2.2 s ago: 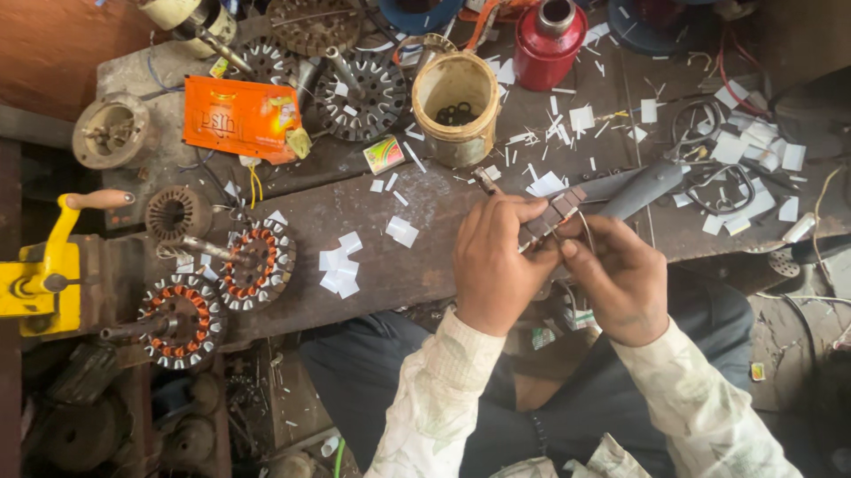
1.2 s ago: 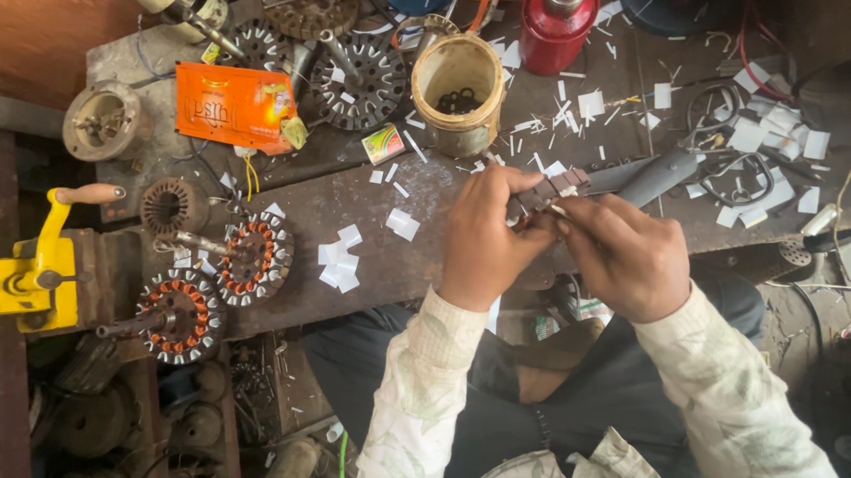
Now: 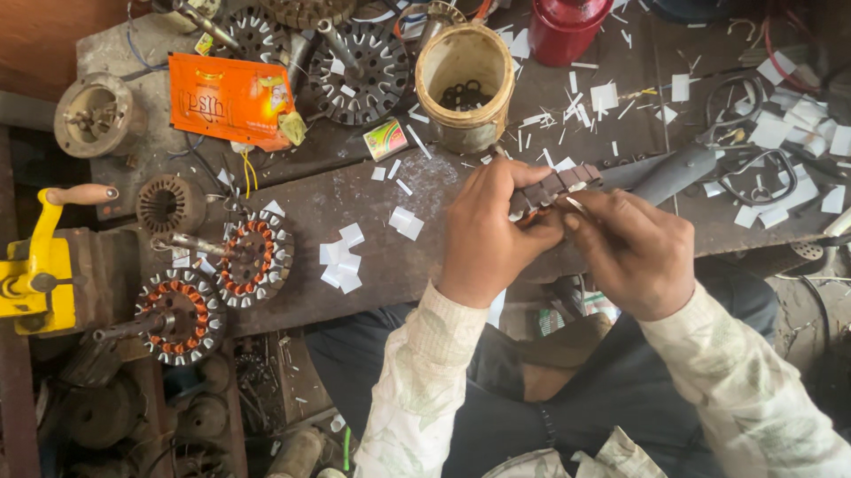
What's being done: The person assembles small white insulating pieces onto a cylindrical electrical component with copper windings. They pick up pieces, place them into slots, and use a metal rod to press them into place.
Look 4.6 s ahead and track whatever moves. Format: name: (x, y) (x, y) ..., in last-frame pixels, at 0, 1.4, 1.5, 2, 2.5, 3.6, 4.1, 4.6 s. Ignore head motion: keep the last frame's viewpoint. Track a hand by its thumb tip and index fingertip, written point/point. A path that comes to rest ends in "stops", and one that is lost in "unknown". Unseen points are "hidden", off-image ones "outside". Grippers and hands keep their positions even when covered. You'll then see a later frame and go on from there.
slotted motor stator with copper windings: (552, 191) (550, 194) (549, 195) (549, 193) (548, 193) (549, 197) (556, 203) (561, 211)
left hand: (558, 215)/(537, 174) (553, 217)/(531, 174) (554, 218)/(529, 174) (553, 215)/(532, 174) (554, 215)/(530, 174) (551, 215)/(533, 174) (558, 225)/(540, 182) (559, 233)/(545, 194)
right hand: (573, 214)/(574, 197) (570, 228)/(563, 205) (566, 227)/(562, 203) (573, 223)/(564, 201) (567, 224)/(561, 203) (569, 219)/(565, 204) (570, 228)/(570, 219) (574, 232)/(573, 230)

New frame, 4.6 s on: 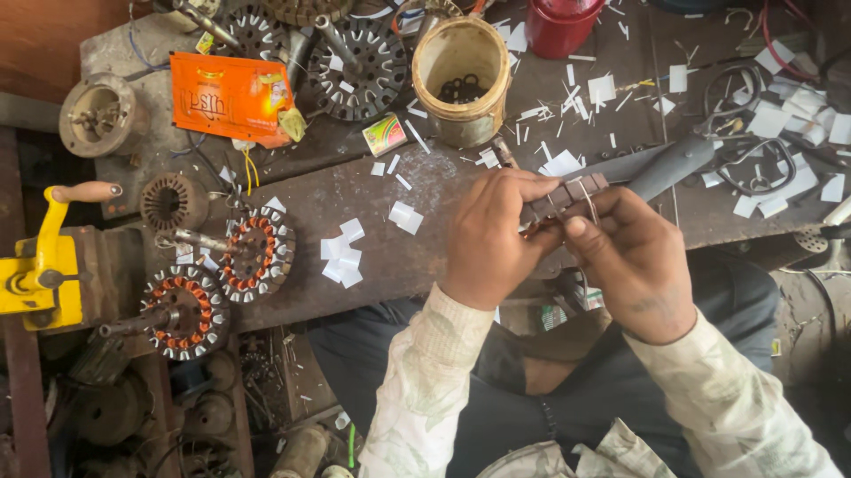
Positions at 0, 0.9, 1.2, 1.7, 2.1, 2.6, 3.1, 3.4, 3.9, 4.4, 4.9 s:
slotted motor stator with copper windings: (561, 202) (565, 202) (563, 211) (566, 214) (564, 214) (566, 217) (570, 221) (563, 212) (514, 197) (500, 200) (508, 214)
thin metal rod: (590, 206) (594, 209) (596, 211) (601, 216) (595, 217) (598, 221) (608, 225) (597, 232) (637, 359) (646, 374) (657, 383)
left hand: (559, 224)/(545, 185) (567, 223)/(553, 188) (558, 229)/(547, 198) (557, 234)/(549, 204) (558, 233)/(549, 199) (560, 239)/(548, 204) (567, 241)/(557, 206) (563, 226)/(545, 192) (517, 195)/(480, 161) (494, 186)/(459, 157) (488, 226)/(456, 191)
right hand: (574, 223)/(574, 221) (579, 230)/(580, 227) (585, 229)/(580, 232) (596, 234)/(576, 233) (588, 235)/(579, 238) (589, 240)/(579, 238) (600, 241)/(584, 241) (593, 253)/(581, 250) (627, 376)/(638, 357) (641, 391)/(649, 371) (665, 406)/(674, 377)

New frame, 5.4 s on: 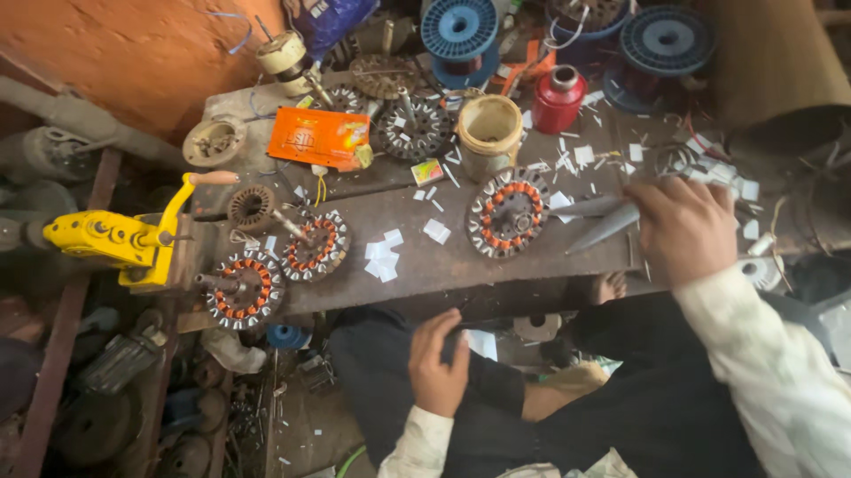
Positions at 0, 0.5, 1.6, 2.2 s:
thin metal rod: (614, 280) (602, 188) (603, 181) (622, 259)
left hand: (464, 333)/(456, 317) (417, 260)/(403, 237) (409, 236)/(397, 221) (536, 199)/(524, 189)
right hand: (647, 217)/(628, 199) (618, 195)/(605, 183) (622, 191)/(611, 184) (639, 283)/(642, 261)

